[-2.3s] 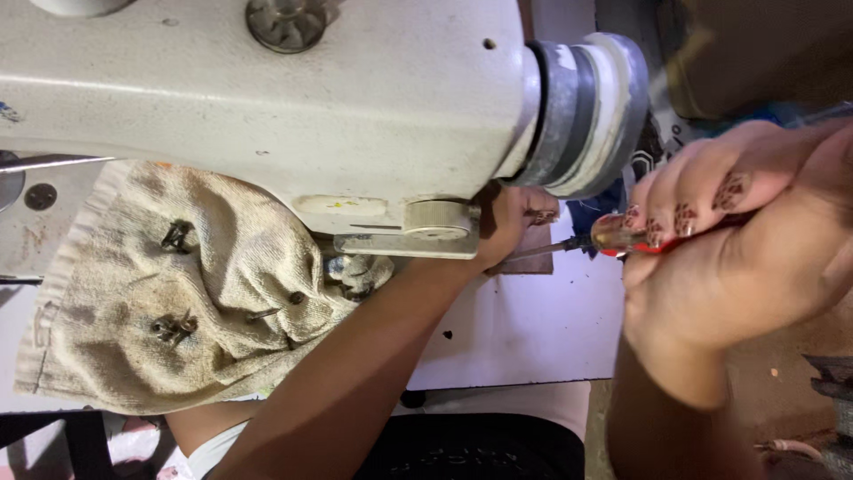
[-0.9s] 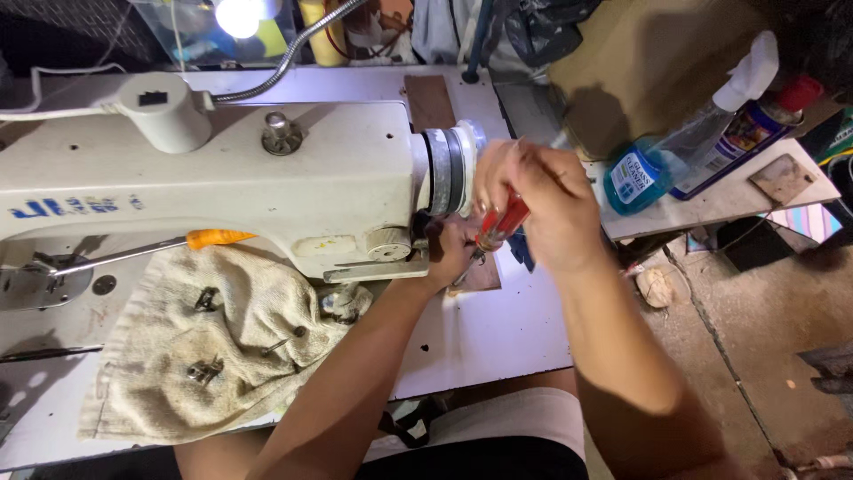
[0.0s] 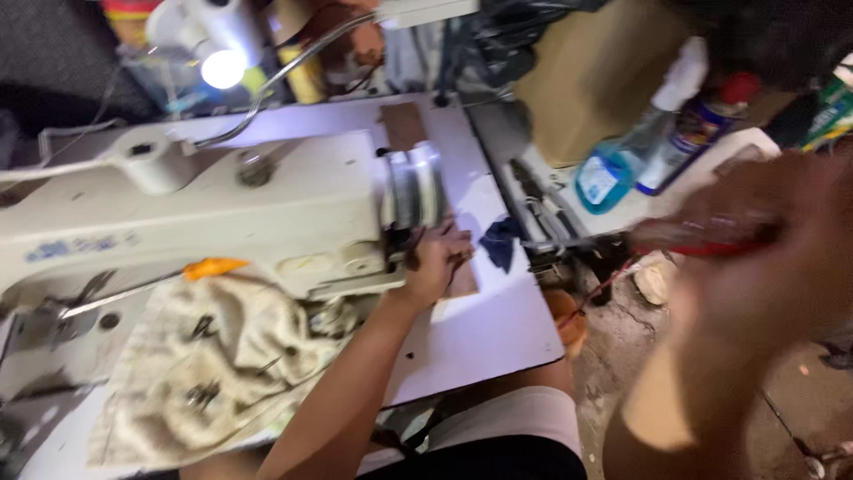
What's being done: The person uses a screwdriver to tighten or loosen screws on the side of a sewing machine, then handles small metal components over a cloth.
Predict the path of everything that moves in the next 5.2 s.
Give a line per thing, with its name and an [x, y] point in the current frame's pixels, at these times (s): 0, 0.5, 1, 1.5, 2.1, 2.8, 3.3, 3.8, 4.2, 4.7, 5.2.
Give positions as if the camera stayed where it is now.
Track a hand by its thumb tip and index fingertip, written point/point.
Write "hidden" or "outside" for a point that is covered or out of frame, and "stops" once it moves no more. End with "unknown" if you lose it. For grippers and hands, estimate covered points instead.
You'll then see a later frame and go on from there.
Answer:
red-handled screwdriver: [660, 239] [712, 293] [682, 299] [496, 323] [457, 372] [459, 364] [461, 358] [481, 362] [493, 368] [562, 333] [633, 298]
stained cream towel: [213, 367] [213, 367] [213, 367] [213, 367] [250, 348] [251, 341] [247, 339] [241, 341] stops
left hand: [463, 252]/[472, 248] [453, 221]/[402, 187] [478, 224]/[468, 224] [386, 363]/[383, 347] [185, 315]/[183, 305] [168, 341]/[168, 322] [187, 324]/[184, 311] [208, 324]/[199, 310] [169, 331]/[169, 318] [201, 318]/[203, 301] [159, 305]/[146, 297]
right hand: [779, 180]/[738, 232] outside/[794, 304] [756, 263]/[723, 302] [469, 330]/[492, 322] [330, 346]/[334, 311] [344, 350]/[353, 335] [341, 378]/[343, 354] [356, 373]/[356, 348] [365, 372]/[364, 343] [383, 358]/[377, 335] [596, 269]/[596, 257]

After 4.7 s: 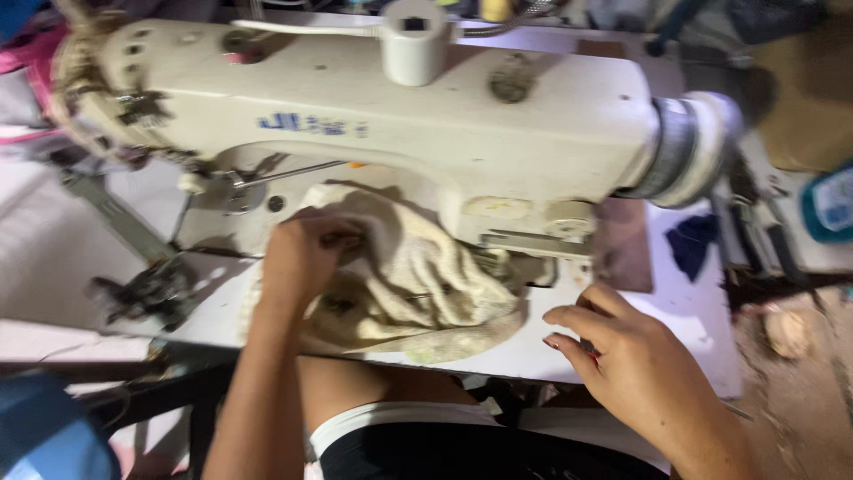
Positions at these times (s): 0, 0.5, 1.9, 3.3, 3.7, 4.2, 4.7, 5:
red-handled screwdriver: [816, 394] outside outside outside outside [831, 240] outside outside
left hand: [345, 240]/[349, 223] [328, 219]/[317, 207] [646, 289]/[640, 269] [630, 281]/[628, 264] [631, 282]/[629, 264] [659, 268]/[679, 247] [705, 262]/[707, 261] [712, 264]/[728, 262]
right hand: [551, 344]/[548, 317] outside outside outside outside outside outside outside

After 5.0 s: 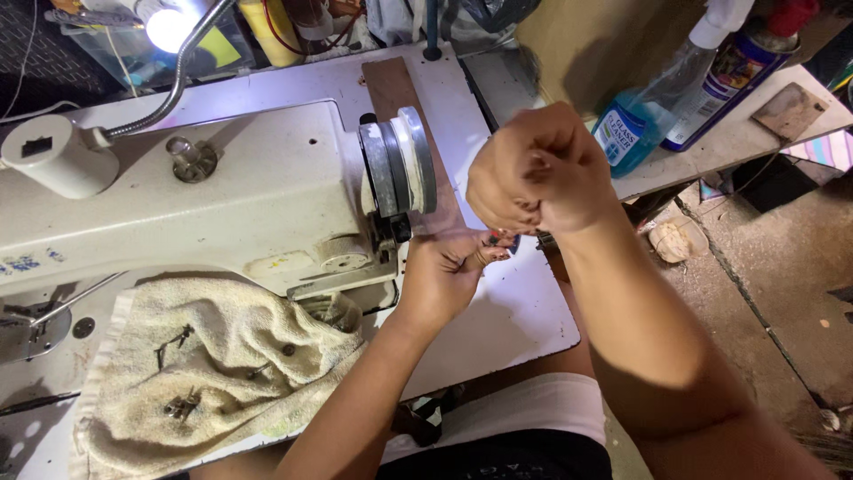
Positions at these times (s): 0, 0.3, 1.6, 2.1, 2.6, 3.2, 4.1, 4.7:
red-handled screwdriver: [504, 239] [490, 234] hidden [496, 221] [492, 223] hidden hidden [509, 218]
left hand: [495, 246]/[505, 241] [481, 254]/[500, 243] [513, 240]/[527, 246] [505, 236]/[523, 244] [501, 234]/[518, 250] [505, 242]/[531, 253] [502, 247]/[509, 270] [487, 232]/[506, 247]
right hand: [532, 165]/[541, 201] [512, 116]/[512, 165] [581, 150]/[573, 209] [535, 130]/[515, 190] [514, 129]/[535, 200] [587, 197]/[580, 226] [560, 227]/[569, 238] [528, 183]/[510, 228]

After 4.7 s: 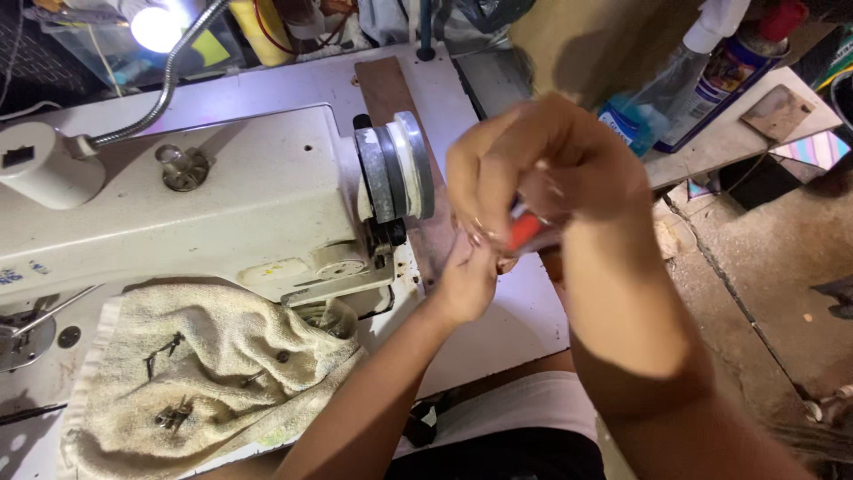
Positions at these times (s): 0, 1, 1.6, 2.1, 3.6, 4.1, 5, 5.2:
red-handled screwdriver: [522, 231] hidden hidden hidden [493, 249] [483, 247] [495, 256] [501, 249]
left hand: [486, 229]/[506, 243] [511, 228]/[520, 247] [511, 231]/[497, 253] [499, 224]/[509, 244] [514, 232]/[517, 262] [513, 230]/[514, 254] [510, 225]/[514, 245] [509, 220]/[520, 236]
right hand: [549, 196]/[521, 238] [605, 217]/[573, 246] [551, 220]/[542, 245] [494, 147]/[492, 177] [540, 169]/[522, 203] [571, 218]/[565, 223] [512, 175]/[524, 194] [534, 159]/[530, 193]

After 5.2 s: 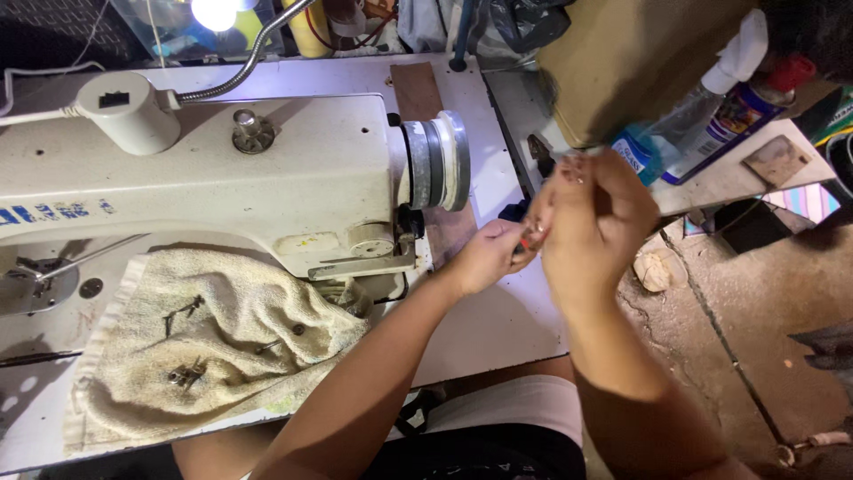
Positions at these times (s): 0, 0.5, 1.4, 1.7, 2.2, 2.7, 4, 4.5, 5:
red-handled screwdriver: [529, 240] [531, 236] [534, 228] [555, 218] hidden hidden [526, 224] [516, 223] [518, 237]
left hand: [522, 227]/[531, 243] [519, 232]/[526, 248] [519, 235]/[524, 254] [517, 229]/[514, 254] [549, 225]/[522, 149] [569, 236]/[619, 198] [509, 256]/[527, 254] [509, 258]/[529, 252] [503, 261]/[519, 270]
right hand: [570, 161]/[560, 193] [596, 245]/[588, 246] [552, 169]/[545, 199] [565, 185]/[547, 215] [622, 244]/[603, 243] [555, 173]/[545, 184] [592, 184]/[578, 215] [556, 181]/[539, 203] [658, 187]/[613, 217]

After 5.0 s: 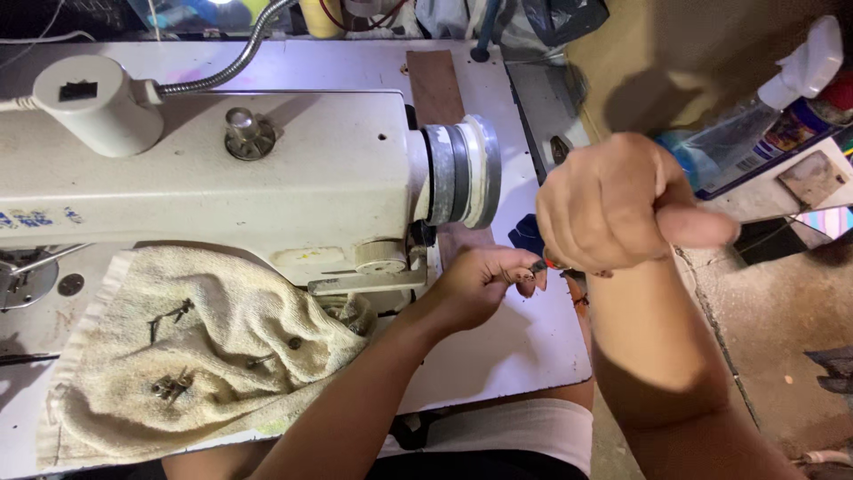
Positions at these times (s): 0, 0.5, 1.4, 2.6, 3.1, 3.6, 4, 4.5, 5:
red-handled screwdriver: [550, 264] [554, 253] [559, 259] [546, 278] [564, 261] [556, 258] [584, 264] [578, 240] [565, 259]
right hand: [744, 225]/[667, 248] [643, 192]/[601, 214] [624, 198]/[580, 228] [741, 292]/[668, 301] [603, 220]/[580, 237] [572, 180]/[567, 212] [704, 270]/[650, 275] [637, 177]/[607, 223] [603, 239]/[607, 264]

